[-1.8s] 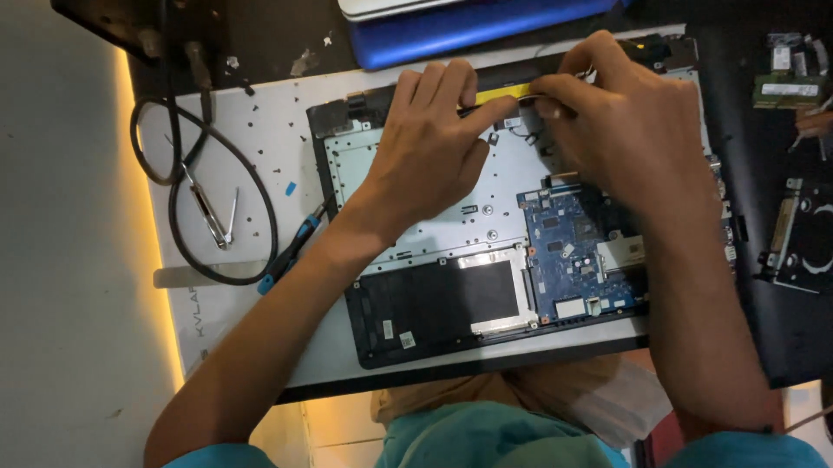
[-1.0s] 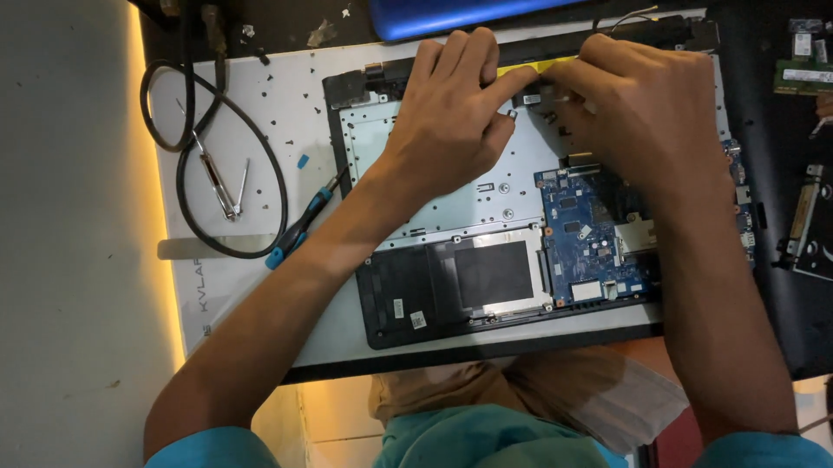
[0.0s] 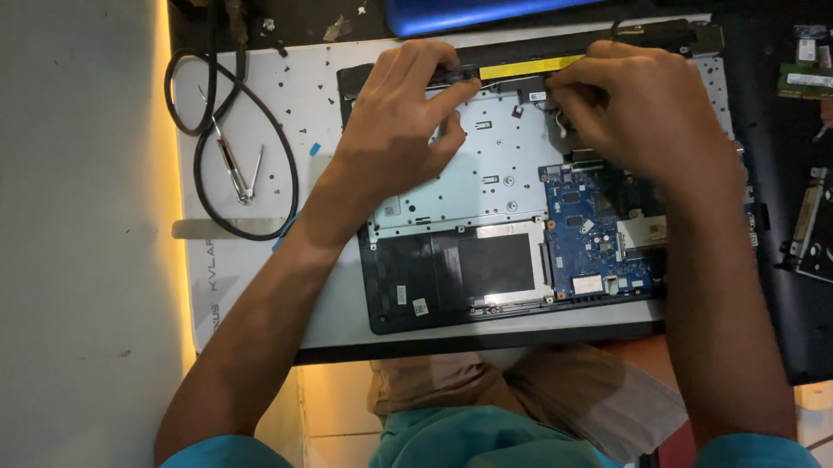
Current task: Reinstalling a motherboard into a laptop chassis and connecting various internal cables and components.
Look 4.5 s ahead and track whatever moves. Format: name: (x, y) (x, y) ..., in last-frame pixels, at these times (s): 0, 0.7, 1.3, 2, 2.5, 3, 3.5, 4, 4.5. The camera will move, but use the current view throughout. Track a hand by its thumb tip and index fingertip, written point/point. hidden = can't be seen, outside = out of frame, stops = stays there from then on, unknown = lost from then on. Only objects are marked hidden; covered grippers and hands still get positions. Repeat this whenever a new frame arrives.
thin grey and black antenna wires: (518, 79) (519, 70) (503, 91) (512, 115) (517, 85) (511, 118) (508, 109) (495, 100) (499, 104)
left hand: (454, 107)/(473, 80) (452, 109)/(474, 90) (452, 108)/(471, 90) (438, 108)/(468, 86) (439, 104)/(454, 81) (443, 116)/(450, 92) (441, 115)/(450, 97) (453, 113)/(472, 80) (458, 117)/(478, 99)
right hand: (572, 96)/(564, 80) (579, 54)/(570, 45) (533, 66)/(538, 79) (555, 116)/(572, 115) (576, 44)/(586, 64) (542, 114)/(568, 128) (547, 136)/(564, 109) (514, 90)/(519, 94) (519, 101)/(531, 106)

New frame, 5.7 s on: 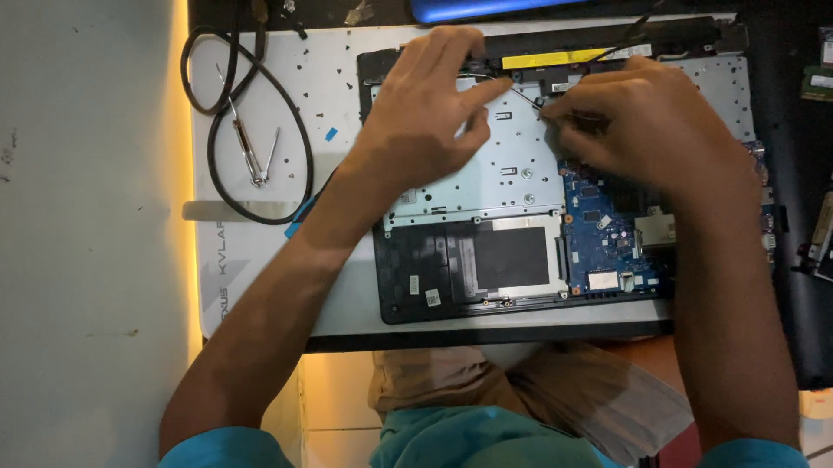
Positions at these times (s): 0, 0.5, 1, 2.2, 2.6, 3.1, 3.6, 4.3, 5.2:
thin grey and black antenna wires: (531, 101) (534, 103) (541, 98) (560, 100) (568, 100) (573, 100) (568, 114) stops
left hand: (483, 105)/(503, 78) (492, 129)/(528, 87) (508, 133)/(526, 78) (504, 124)/(532, 87) (513, 142)/(545, 91) (526, 144)/(559, 93) (520, 142)/(553, 106) stops
right hand: (574, 133)/(560, 111) (577, 123)/(564, 105) (586, 112)/(571, 101) (599, 125)/(604, 115) (609, 119)/(604, 96) (618, 113)/(602, 98) (627, 88)/(637, 85) (598, 103)/(595, 84) (602, 101)/(605, 85)

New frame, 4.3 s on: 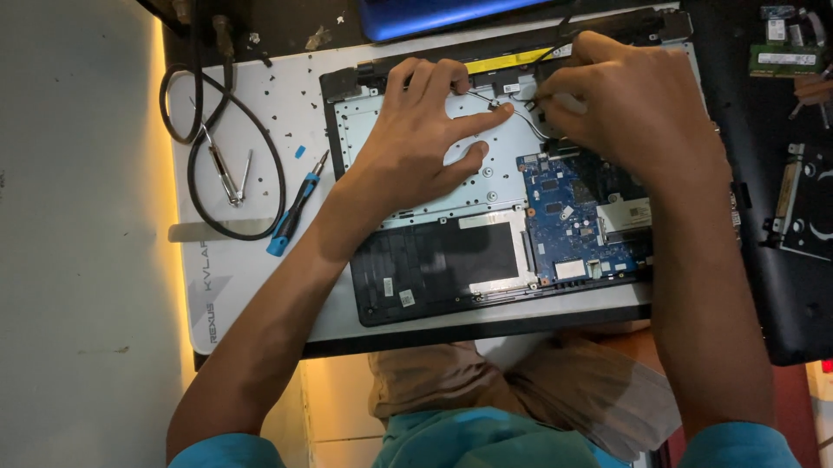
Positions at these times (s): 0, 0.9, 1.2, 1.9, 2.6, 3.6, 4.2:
left hand: (482, 142)/(507, 111) (483, 142)/(508, 105) (484, 142)/(506, 99) (487, 141)/(509, 97) (484, 145)/(511, 103) (490, 144)/(520, 91) (494, 143)/(519, 95)
right hand: (559, 101)/(554, 83) (563, 98)/(563, 83) (561, 111)/(551, 94) (559, 116)/(551, 109) (543, 107)/(556, 98) (571, 111)/(563, 91) (578, 119)/(565, 110)

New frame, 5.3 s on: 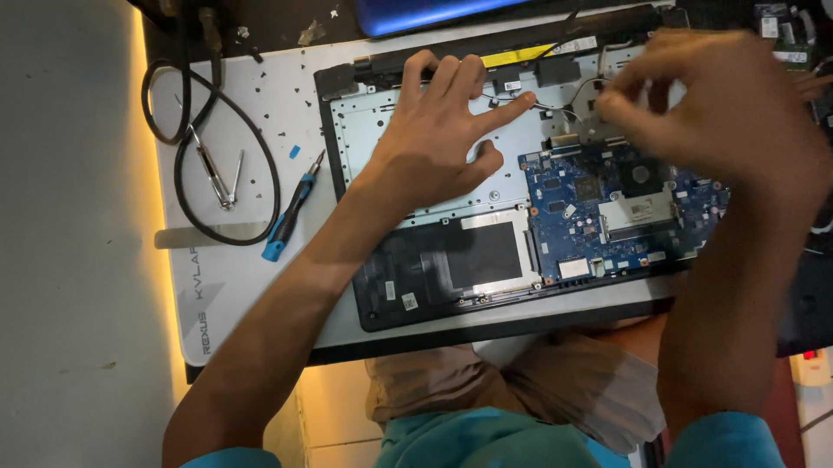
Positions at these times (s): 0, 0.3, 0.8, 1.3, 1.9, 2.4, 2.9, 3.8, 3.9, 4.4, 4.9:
left hand: (491, 141)/(529, 93) (490, 139)/(527, 92) (491, 145)/(528, 79) (486, 151)/(526, 138) (486, 144)/(538, 125) (486, 138)/(537, 118) (486, 138)/(530, 123) (489, 139)/(522, 126) (490, 139)/(522, 126) (489, 140)/(523, 121) (484, 150)/(542, 123)
right hand: (618, 102)/(633, 100) (570, 146)/(578, 140) (550, 175)/(567, 168) (545, 167)/(557, 162) (622, 98)/(610, 70) (617, 81)/(612, 73) (609, 98)/(606, 83) (619, 89)/(602, 87) (615, 89)/(605, 90) (582, 112)/(576, 97) (564, 116)/(570, 109)

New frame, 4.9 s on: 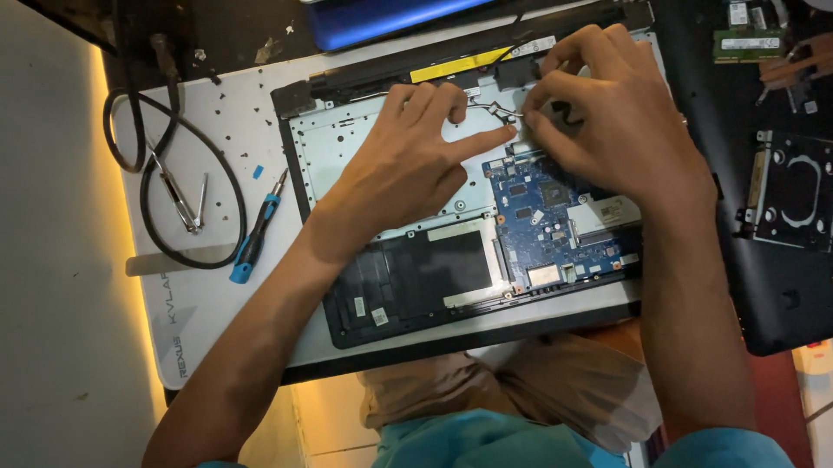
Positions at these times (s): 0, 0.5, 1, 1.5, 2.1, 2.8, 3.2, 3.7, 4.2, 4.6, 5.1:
thin grey and black antenna wires: (508, 114) (507, 119) (512, 120) (511, 118) (510, 118) (510, 120) (507, 120) (507, 120) (502, 116) (494, 116) (490, 112)
black display cable: (512, 40) (512, 40) (512, 40) (512, 40) (512, 40) (512, 40) (512, 40) (512, 40) (512, 40) (500, 107) (502, 105)
left hand: (455, 155)/(509, 125) (456, 158)/(506, 138) (457, 154)/(501, 110) (455, 153)/(487, 98) (456, 154)/(482, 107) (451, 153)/(490, 99) (453, 156)/(485, 103) (453, 154)/(484, 103) (459, 155)/(508, 115) (453, 153)/(485, 126) (450, 154)/(490, 125)
right hand: (535, 116)/(540, 108) (533, 143)/(529, 131) (537, 139)/(533, 128) (544, 134)/(541, 122) (543, 131)/(543, 122) (563, 119)/(554, 105) (548, 118)/(547, 109) (536, 132)/(533, 119) (554, 71)/outside (537, 119)/(513, 112) (526, 145)/(513, 133)

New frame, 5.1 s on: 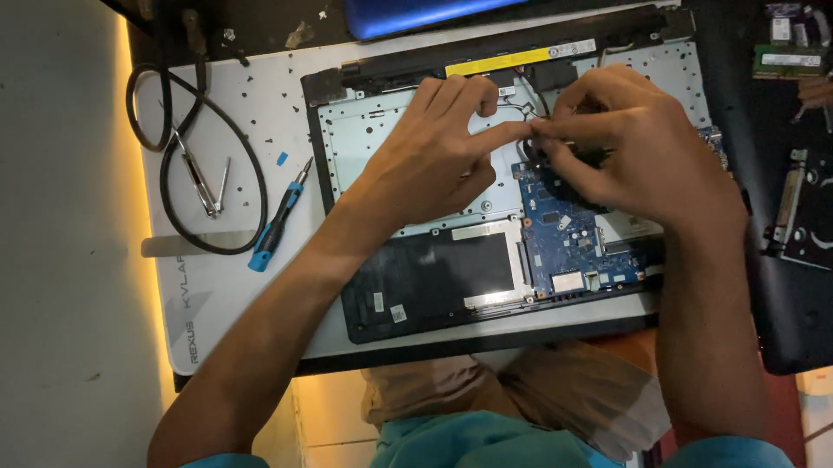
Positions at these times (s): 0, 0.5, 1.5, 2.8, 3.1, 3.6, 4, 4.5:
thin grey and black antenna wires: (523, 110) (523, 111) (535, 121) (531, 117) (534, 122) (527, 118) (527, 119) (537, 121)
left hand: (479, 151)/(523, 124) (479, 153)/(528, 131) (529, 172)/(524, 113) (513, 179)/(536, 130) stops
right hand: (555, 146)/(543, 133) (573, 151)/(552, 152) (570, 138)/(548, 117) (575, 125)/(544, 112) (561, 106)/(557, 99) (540, 115)/(548, 109) (543, 117)/(548, 107) (579, 88)/(573, 83)

